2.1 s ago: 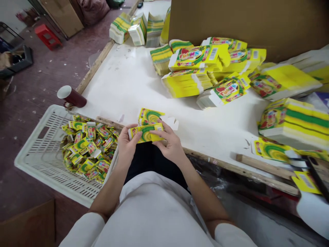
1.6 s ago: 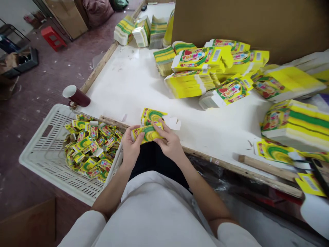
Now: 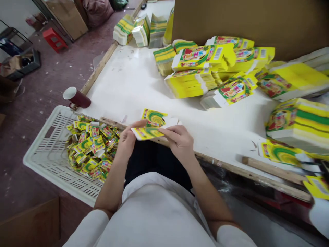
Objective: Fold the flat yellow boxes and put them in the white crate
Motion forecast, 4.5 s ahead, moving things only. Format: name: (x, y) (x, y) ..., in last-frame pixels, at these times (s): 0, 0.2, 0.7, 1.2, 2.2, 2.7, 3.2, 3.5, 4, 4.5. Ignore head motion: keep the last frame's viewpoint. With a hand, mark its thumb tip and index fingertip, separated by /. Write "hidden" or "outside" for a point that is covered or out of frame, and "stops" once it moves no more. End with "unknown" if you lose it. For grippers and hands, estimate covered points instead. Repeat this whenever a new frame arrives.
yellow crayon box: (148, 132) (149, 137) (158, 142) (160, 141) (152, 132) (152, 135) (152, 134) (148, 135) stops
left hand: (130, 130)/(143, 123) (158, 154)/(150, 121) (161, 150)/(157, 135) (163, 149)/(158, 137) (150, 136)/(140, 128) (147, 134)/(140, 127) (147, 133)/(140, 126) (146, 133)/(139, 127) stops
right hand: (164, 133)/(157, 131) (159, 141)/(150, 140) (161, 131)/(160, 128) (160, 134)/(157, 129) (157, 140)/(166, 119) (160, 142)/(156, 133) (160, 142)/(156, 132) (155, 140)/(162, 119) (157, 139)/(158, 122) (154, 138)/(157, 122)

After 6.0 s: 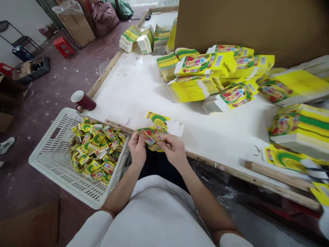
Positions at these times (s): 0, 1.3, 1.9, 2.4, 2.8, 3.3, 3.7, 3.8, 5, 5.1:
yellow crayon box: (152, 137) (158, 139) (161, 145) (157, 134) (156, 135) (157, 136) (151, 137) (151, 138) hidden hidden
yellow crayon box: (160, 122) (160, 122) (160, 122) (160, 122) (160, 122) (160, 122) (160, 122) (160, 122) (132, 137) (137, 137)
left hand: (144, 134)/(146, 134) (161, 149)/(156, 130) (158, 154)/(160, 136) (159, 143)/(143, 128) (151, 137)/(143, 128) (154, 138)/(149, 131) (149, 139)/(145, 132) (149, 139)/(146, 132) (123, 129)/(135, 130) (121, 133)/(138, 129)
right hand: (157, 141)/(154, 140) (168, 139)/(159, 134) (164, 141)/(156, 133) (170, 136)/(171, 122) (165, 142)/(159, 140) (166, 141)/(163, 135) (159, 140)/(163, 120) (157, 139)/(163, 121) (138, 154)/(139, 139) (143, 149)/(143, 136)

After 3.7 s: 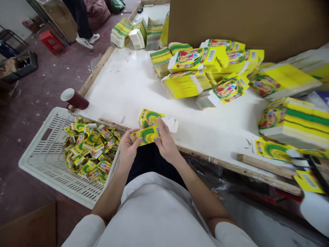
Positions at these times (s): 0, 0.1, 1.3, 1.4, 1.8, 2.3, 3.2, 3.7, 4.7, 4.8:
yellow crayon box: (152, 118) (152, 118) (124, 136) (130, 135) (143, 136) (143, 131) (156, 143) (153, 139) (147, 134) (147, 135)
left hand: (144, 137)/(140, 130) (144, 137)/(140, 130) (116, 128)/(129, 129) (114, 132)/(132, 127) (124, 130)/(134, 124) (154, 142)/(140, 121) (157, 151)/(153, 138) (153, 146)/(151, 133) (144, 135)/(136, 129) (144, 135)/(137, 129)
right hand: (154, 137)/(158, 118) (152, 137)/(157, 118) (133, 153)/(133, 138) (138, 147)/(137, 135) (155, 137)/(149, 134) (156, 142)/(153, 134) (153, 139)/(152, 134) (155, 136)/(151, 131) (157, 141)/(152, 136) (158, 142)/(152, 138)

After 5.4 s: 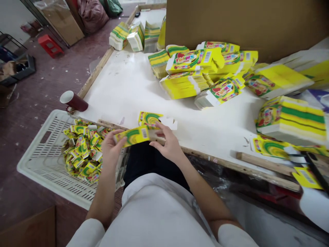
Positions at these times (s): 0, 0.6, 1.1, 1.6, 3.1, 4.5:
yellow crayon box: (151, 119) (146, 123) (130, 135) (145, 136) (155, 141) (146, 134)
left hand: (126, 137)/(122, 132) (137, 135)/(136, 123) (118, 128)/(130, 128) (131, 132)/(136, 129) (158, 150)/(153, 135) (142, 135)/(132, 126)
right hand: (151, 140)/(155, 121) (155, 135)/(156, 121) (134, 154)/(136, 140) (154, 138)/(149, 136) (152, 139)/(149, 133) (157, 141)/(150, 136)

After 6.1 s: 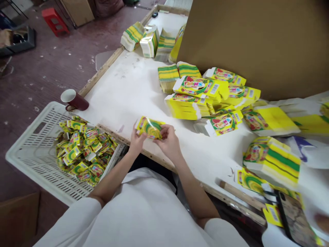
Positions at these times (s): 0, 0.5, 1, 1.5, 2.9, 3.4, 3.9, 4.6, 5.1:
yellow crayon box: (151, 128) (143, 127) (146, 129) (145, 131) (150, 139) (151, 134) (148, 133) hidden hidden
yellow crayon box: hidden (154, 126) (154, 126) (154, 126) (154, 126) (154, 126) (154, 126) (154, 128) (137, 133)
left hand: (144, 130)/(141, 117) (128, 122)/(143, 120) (142, 126)/(145, 126) (130, 126)/(137, 118) (152, 146)/(152, 133) (148, 143)/(146, 129) (146, 141)/(145, 127) (99, 136)/(86, 129) (132, 128)/(144, 120)
right hand: (154, 140)/(160, 128) (147, 136)/(148, 128) (149, 135)/(151, 131) (160, 132)/(152, 132) (154, 133)/(148, 127) (156, 135)/(155, 122) (153, 139)/(150, 133) (160, 134)/(160, 127) (140, 152)/(143, 133)

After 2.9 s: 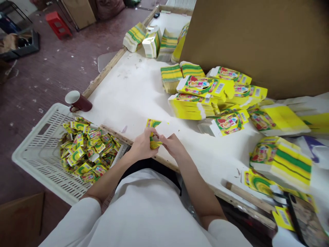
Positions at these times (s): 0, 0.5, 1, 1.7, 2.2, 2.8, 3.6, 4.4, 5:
yellow crayon box: (154, 124) (154, 124) (154, 124) (157, 128) (143, 134) (145, 136) (152, 132) stops
left hand: (156, 146)/(156, 133) (152, 144)/(150, 129) (150, 141)/(149, 128) (103, 137)/(90, 130) (137, 128)/(148, 120) (156, 137)/(141, 119) (149, 131)/(150, 120) (150, 129)/(151, 125) (146, 133)/(147, 126)
right hand: (159, 133)/(152, 127) (161, 136)/(160, 122) (157, 139)/(154, 133) (164, 135)/(163, 127) (145, 153)/(147, 134) (149, 143)/(145, 134) (156, 138)/(155, 129) (156, 136)/(154, 135) (162, 134)/(162, 134)

